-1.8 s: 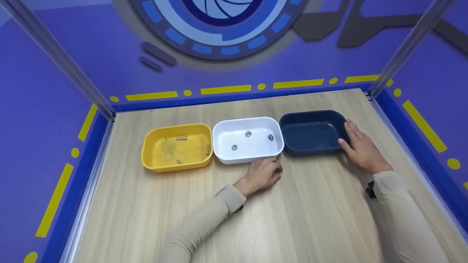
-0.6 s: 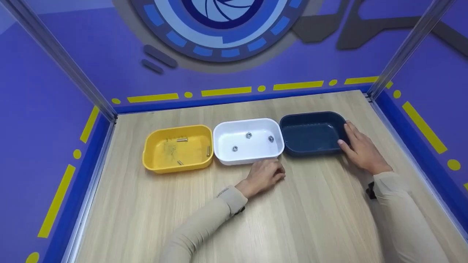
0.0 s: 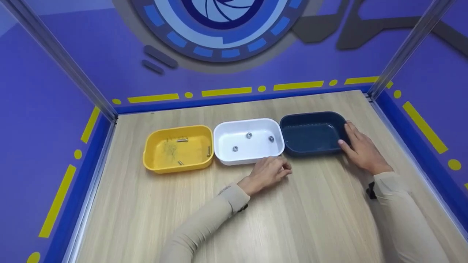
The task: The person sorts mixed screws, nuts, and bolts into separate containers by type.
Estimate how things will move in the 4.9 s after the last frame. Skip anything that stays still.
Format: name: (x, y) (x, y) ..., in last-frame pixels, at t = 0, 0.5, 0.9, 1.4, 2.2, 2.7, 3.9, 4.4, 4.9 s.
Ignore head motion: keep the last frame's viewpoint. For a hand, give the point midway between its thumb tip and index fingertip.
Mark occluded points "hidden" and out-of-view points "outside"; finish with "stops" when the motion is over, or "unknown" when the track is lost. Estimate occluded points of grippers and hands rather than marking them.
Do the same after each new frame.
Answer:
tiny silver screw: (291, 171) (298, 162) (302, 152) (308, 140) (318, 127) (317, 129) (314, 139) stops
left hand: (293, 173) (299, 164) (303, 154) (310, 144) (319, 130) (318, 131) (313, 133) (309, 140) (304, 149)

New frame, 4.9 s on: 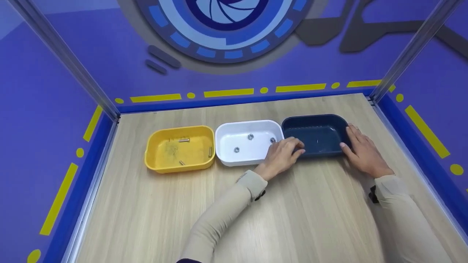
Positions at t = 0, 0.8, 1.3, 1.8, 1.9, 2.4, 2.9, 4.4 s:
left hand: (306, 151) (300, 161) (296, 169) (288, 173) (286, 173) (283, 175) (285, 176) (294, 173)

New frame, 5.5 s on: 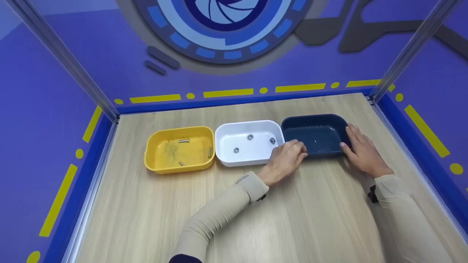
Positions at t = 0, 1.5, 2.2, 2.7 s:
tiny silver screw: (306, 153) (315, 129) (319, 130) (319, 128)
left hand: (307, 155) (315, 131) (320, 132) (320, 130)

